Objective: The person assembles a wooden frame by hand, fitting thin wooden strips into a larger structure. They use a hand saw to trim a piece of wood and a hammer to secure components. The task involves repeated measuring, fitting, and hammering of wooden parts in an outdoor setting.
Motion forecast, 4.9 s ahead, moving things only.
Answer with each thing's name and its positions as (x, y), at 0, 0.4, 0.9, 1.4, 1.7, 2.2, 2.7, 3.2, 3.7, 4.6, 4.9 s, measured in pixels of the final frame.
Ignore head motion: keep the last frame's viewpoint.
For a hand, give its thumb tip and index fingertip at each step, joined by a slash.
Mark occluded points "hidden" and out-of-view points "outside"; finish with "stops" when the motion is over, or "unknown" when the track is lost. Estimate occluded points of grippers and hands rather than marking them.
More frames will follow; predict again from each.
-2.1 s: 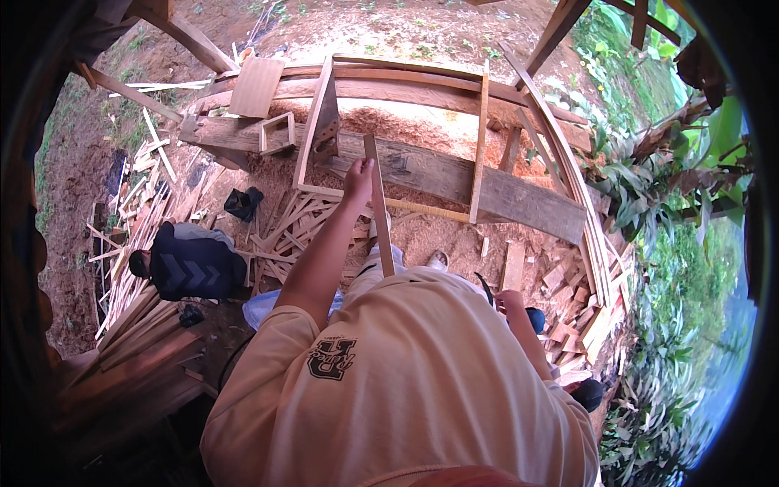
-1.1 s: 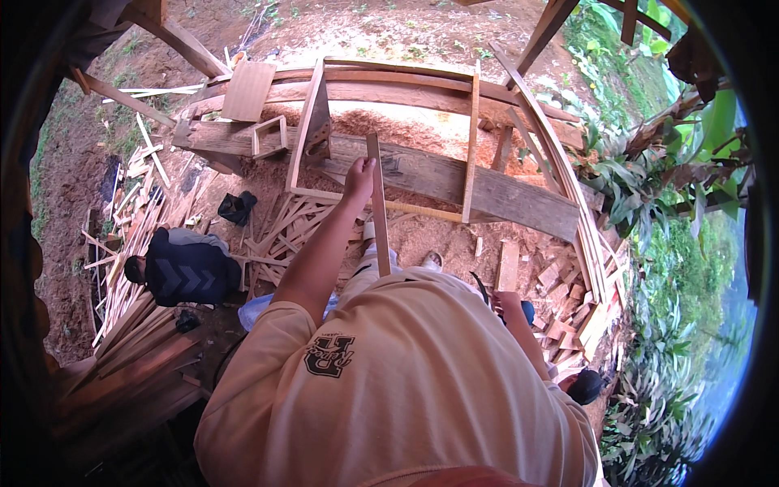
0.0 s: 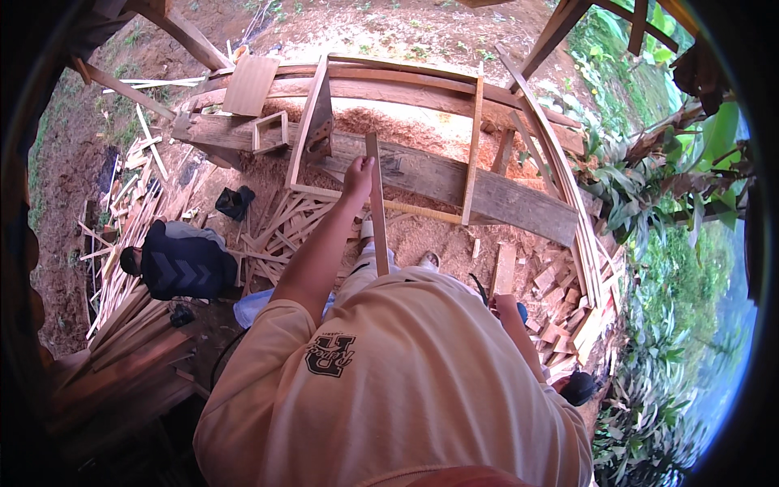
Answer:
thin wooden strip: (377, 203) (357, 212) (333, 227) (324, 218) (356, 213) (357, 216) (354, 217) (353, 211) stops
left hand: (371, 157)/(371, 161) (338, 169)/(343, 172) (297, 193)/(303, 195) (279, 210)/(285, 210) (315, 203)/(321, 204) (324, 205)/(327, 205) (323, 209)/(304, 199) (320, 207)/(302, 198) (317, 204)/(301, 197) stops
right hand: (492, 295)/(490, 300) (491, 296)/(488, 300) (489, 283)/(489, 287) (435, 229)/(430, 231) (422, 219)/(419, 222) (421, 228)/(420, 230) (420, 223)/(419, 225) (414, 217)/(414, 218) (407, 220)/(407, 222) (400, 225)/(401, 230) (402, 226)/(403, 231)

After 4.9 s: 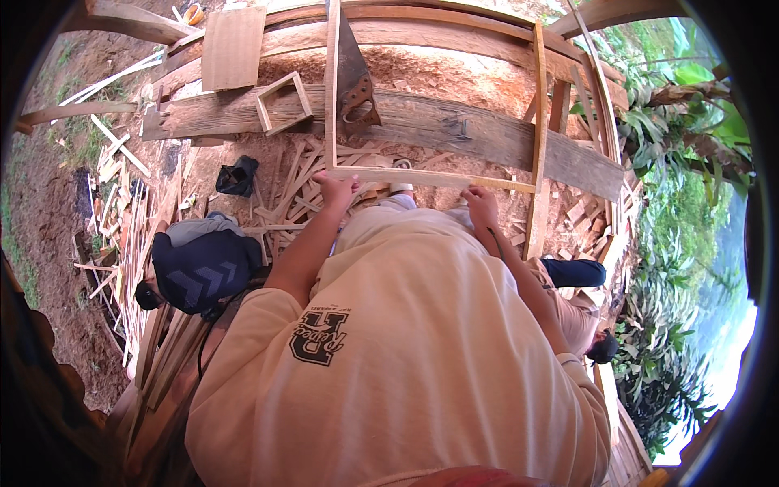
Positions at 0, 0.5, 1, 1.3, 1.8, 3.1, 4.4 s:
thin wooden strip: (400, 177) (404, 175) (405, 162) (430, 113) (439, 103) (408, 171) (398, 171)
left hand: (355, 177)/(330, 171) (354, 178)/(328, 172) (350, 163)/(326, 158) (340, 118)/(306, 112) (363, 88)/(286, 76) (329, 169)/(320, 163) (331, 174)/(325, 168)
right hand: (464, 191)/(463, 194) (474, 188)/(471, 187) (487, 179)/(482, 179) (549, 158)/(542, 156) (566, 171)/(561, 169) (480, 178)/(475, 178) (463, 178)/(466, 179)

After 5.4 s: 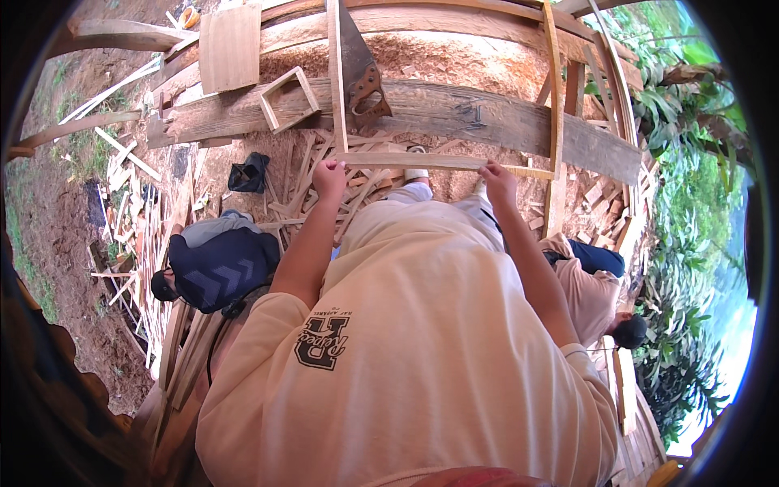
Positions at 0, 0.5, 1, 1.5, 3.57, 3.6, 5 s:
left hand: (342, 163)/(336, 166) (343, 164)/(338, 167) (346, 164)/(340, 168) (341, 160)/(328, 141) (456, 156)/(444, 154) stops
right hand: (481, 169)/(480, 172) (481, 168)/(480, 168) (483, 169)/(483, 169) (479, 176)/(480, 175) (474, 172)/(473, 168) (474, 171)/(472, 168) (464, 166)/(465, 164)

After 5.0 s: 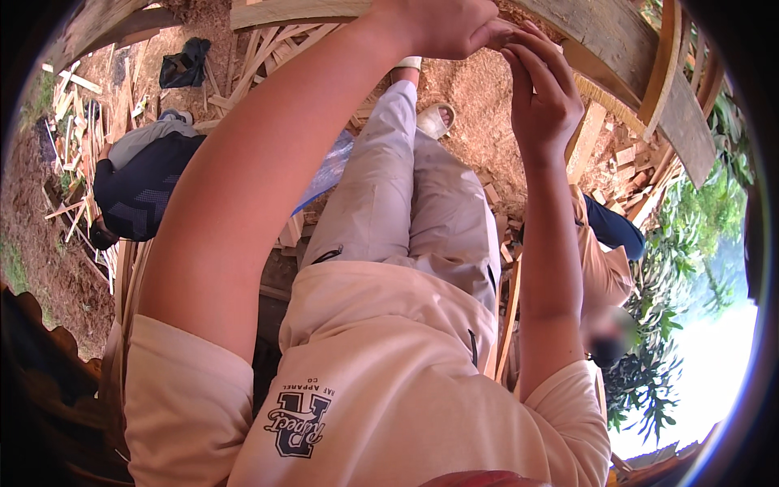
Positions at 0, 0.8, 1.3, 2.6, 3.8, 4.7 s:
thin wooden strip: (377, 7) (381, 9) (383, 9) (380, 10) (379, 9) (399, 16)
right hand: (510, 50)/(514, 45) (509, 49)/(513, 46) (510, 51)/(512, 48) (506, 62)/(508, 56) (508, 55)/(512, 51) (514, 174)/(517, 173)

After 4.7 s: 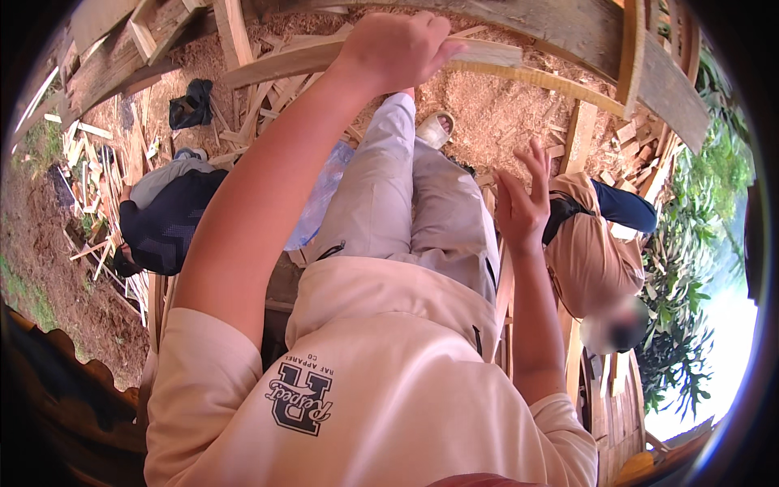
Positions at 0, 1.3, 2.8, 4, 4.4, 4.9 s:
thin wooden strip: (371, 54) (123, 44) (108, 64) stops
hand saw with wooden handle: hidden outside outside (737, 282) hidden (689, 95)
left hand: (456, 46)/(426, 41) (125, 56)/(127, 52) (287, 47)/(263, 52) (306, 14)/(268, 11) (713, 165)/(680, 146) (707, 198)/(705, 179)
right hand: (502, 176)/(504, 175) (575, 95)/(566, 94) (321, 5)/outside (684, 374)/(681, 380) (707, 368)/(691, 367) (677, 297)/(710, 319)

